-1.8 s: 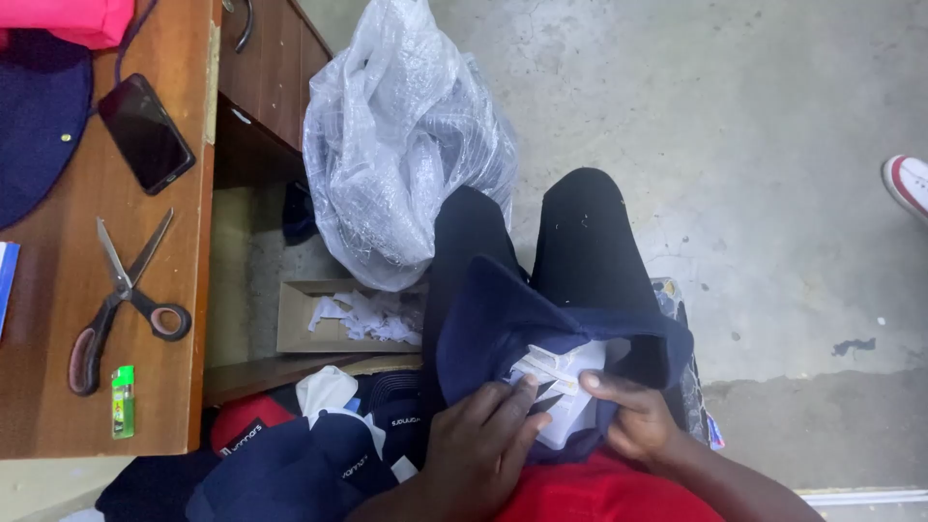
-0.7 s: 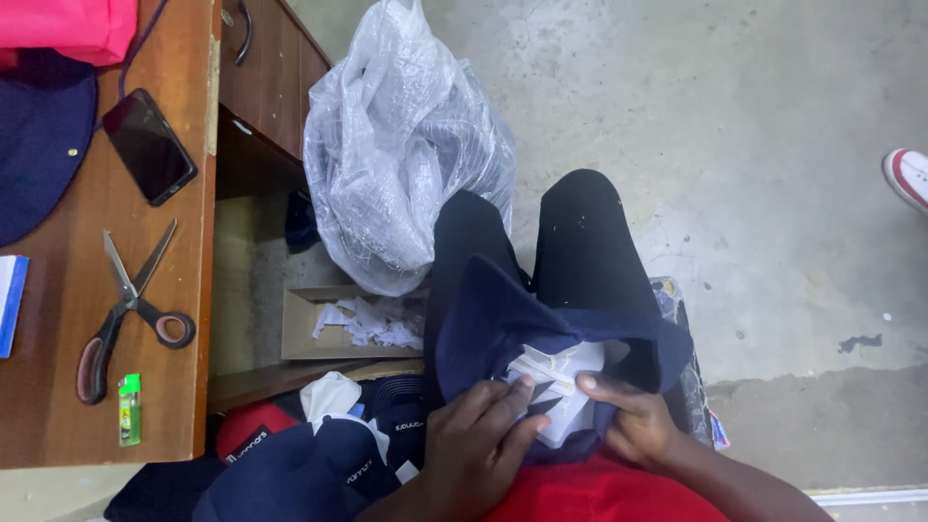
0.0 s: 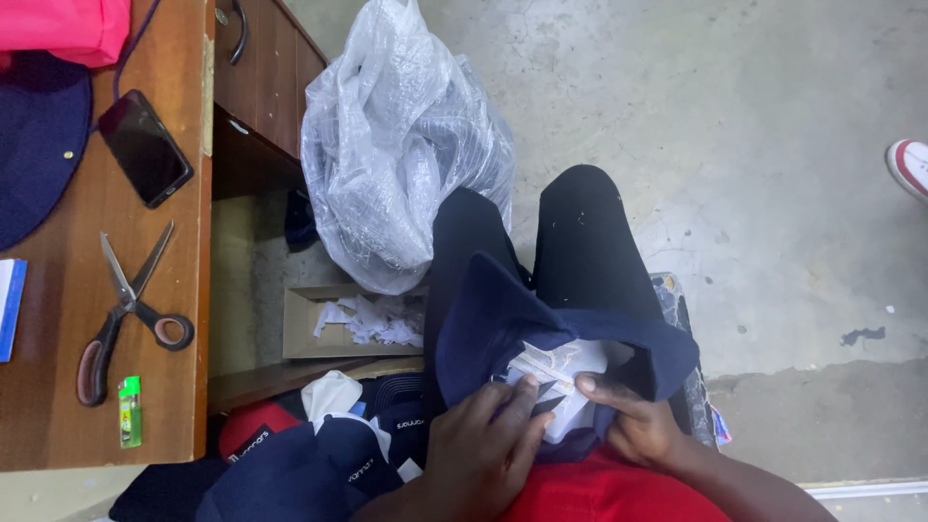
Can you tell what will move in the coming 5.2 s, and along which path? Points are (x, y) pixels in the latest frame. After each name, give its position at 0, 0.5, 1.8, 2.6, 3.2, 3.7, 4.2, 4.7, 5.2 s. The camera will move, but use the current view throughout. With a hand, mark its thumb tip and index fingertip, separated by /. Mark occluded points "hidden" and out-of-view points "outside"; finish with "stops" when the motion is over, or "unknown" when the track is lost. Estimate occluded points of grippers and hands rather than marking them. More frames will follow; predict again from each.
small thread snips: (535, 399) (533, 398) (543, 409) (535, 401) (530, 400) (533, 395) (511, 401) (517, 399) (520, 400)
left hand: (546, 419)/(535, 380) (544, 416)/(534, 383) (553, 424)/(543, 392) (545, 422)/(533, 385) (533, 416)/(533, 386) (537, 411)/(531, 386) (522, 416)/(507, 385) (527, 413)/(513, 385) (530, 416)/(514, 383)
right hand: (580, 382)/(556, 360) (591, 412)/(585, 383) (581, 381)/(555, 377) (574, 383)/(557, 351) (576, 385)/(568, 369) (592, 416)/(577, 386) (580, 379)/(542, 366) stops

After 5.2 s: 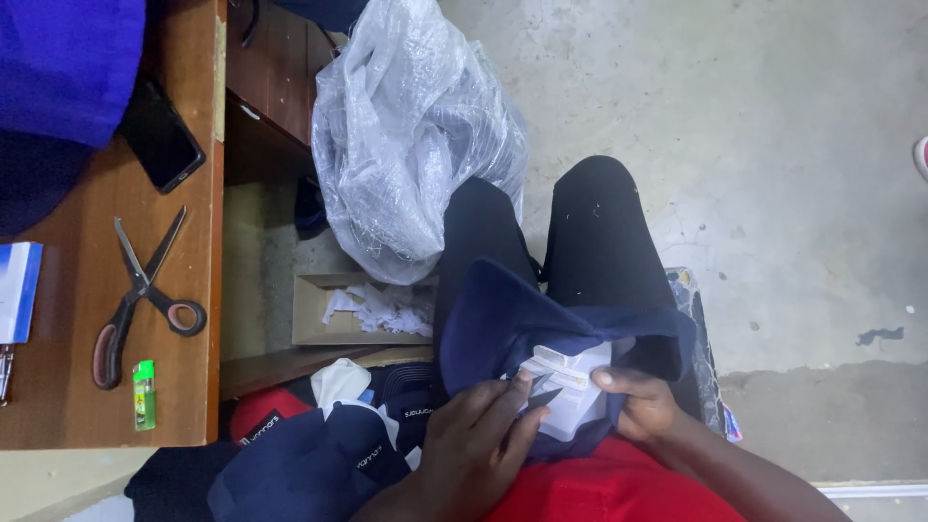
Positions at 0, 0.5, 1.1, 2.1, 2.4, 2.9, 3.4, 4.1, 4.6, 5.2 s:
small thread snips: (534, 393) (537, 396) (540, 382) (538, 387) (538, 394) (525, 371) (523, 371) (525, 363) (524, 372) (525, 376)
left hand: (544, 410)/(528, 376) (549, 408)/(534, 379) (542, 402)/(539, 370) (547, 404)/(533, 373) (546, 409)/(533, 378) (532, 385)/(534, 355) (522, 385)/(528, 357) (520, 380)/(525, 357) (533, 384)/(527, 355) (526, 389)/(526, 359)
right hand: (598, 377)/(556, 365) (595, 377)/(555, 369) (595, 372)/(560, 357) (600, 377)/(561, 374) (598, 378)/(549, 369) (597, 384)/(589, 381) (604, 390)/(594, 412) (605, 402)/(590, 382) (577, 384)/(558, 361) (578, 388)/(557, 357)

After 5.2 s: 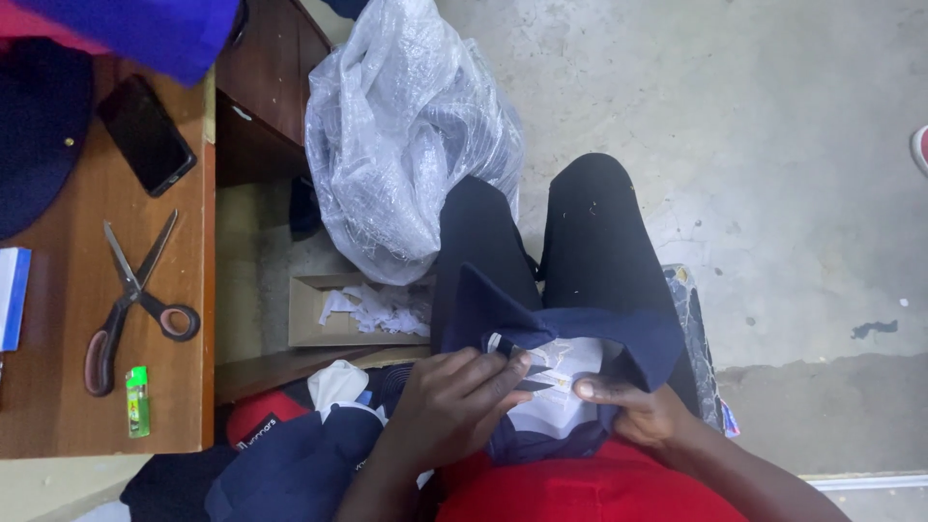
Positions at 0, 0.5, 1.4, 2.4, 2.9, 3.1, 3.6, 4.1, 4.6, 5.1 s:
navy baseball cap with yellow logo: (560, 367) (559, 367) (557, 369) (557, 367) (557, 370) (558, 369) (559, 367) (558, 364) (544, 356) (557, 353)
small thread snips: (525, 378) (527, 376) (537, 381) (521, 376) (519, 382) (529, 393) (524, 377) (521, 374) (407, 332) (479, 385)
left hand: (527, 392)/(526, 362) (530, 382)/(526, 363) (531, 391)/(535, 372) (522, 388)/(523, 361) (524, 396)/(530, 367) (530, 404)/(535, 377) (528, 390)/(525, 364) (529, 383)/(521, 358) (455, 333)/(416, 277) (519, 406)/(511, 357)
right hand: (578, 389)/(557, 357) (579, 384)/(552, 363) (577, 392)/(560, 365) (575, 388)/(561, 350) (580, 398)/(564, 371) (577, 395)/(557, 367) (585, 396)/(575, 380) (571, 384)/(548, 345) (575, 365)/(550, 347) (559, 309)/(565, 288)

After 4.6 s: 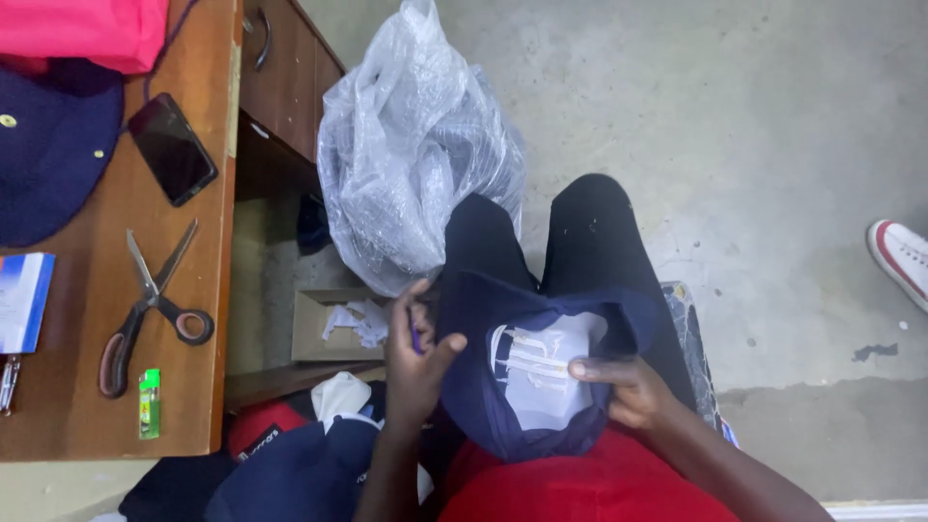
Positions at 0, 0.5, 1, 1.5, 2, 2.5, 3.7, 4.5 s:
navy baseball cap with yellow logo: (545, 362) (558, 359) (551, 309) (558, 328) (552, 322) (554, 322) stops
small thread snips: (415, 335) (483, 385) (581, 393) (498, 347) (524, 364) stops
left hand: (460, 335)/(424, 283) (521, 405)/(514, 359) (594, 414)/(591, 363) (503, 365)/(487, 318) (531, 374)/(519, 339) stops
right hand: (575, 372)/(551, 356) (560, 319)/(567, 299) (604, 379)/(578, 306) (624, 362)/(561, 320) (618, 364)/(552, 318) (616, 369)/(554, 316) (622, 371)/(553, 323) (629, 361)/(551, 326)

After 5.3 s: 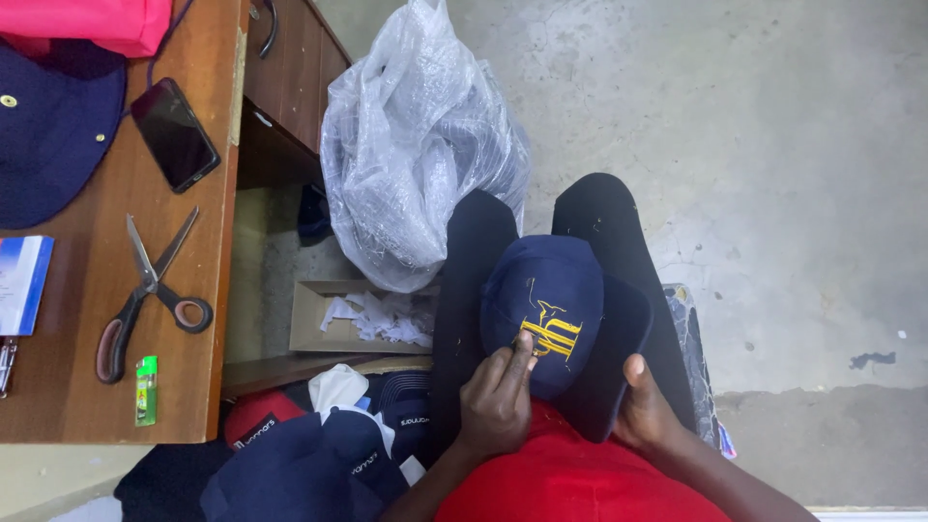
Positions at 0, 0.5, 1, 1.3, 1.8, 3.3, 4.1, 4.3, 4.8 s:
right hand: (639, 358)/(554, 321) (640, 359)/(559, 320) (640, 355)/(564, 314) (633, 359)/(561, 314) (647, 350)/(574, 315) (652, 345)/(568, 318) (645, 350)/(557, 319) (650, 346)/(571, 312) (653, 347)/(569, 314)

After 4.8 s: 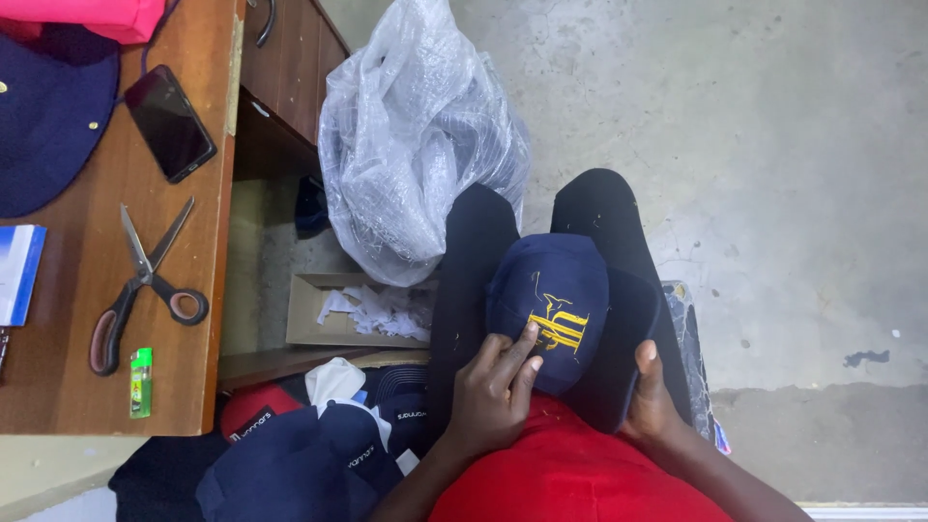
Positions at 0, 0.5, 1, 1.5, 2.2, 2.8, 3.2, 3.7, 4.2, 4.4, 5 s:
right hand: (654, 342)/(570, 308) (647, 347)/(565, 309) (652, 349)/(564, 311) (661, 350)/(573, 313) (662, 359)/(571, 315) (647, 360)/(566, 315) (654, 347)/(565, 312) (660, 344)/(566, 311) stops

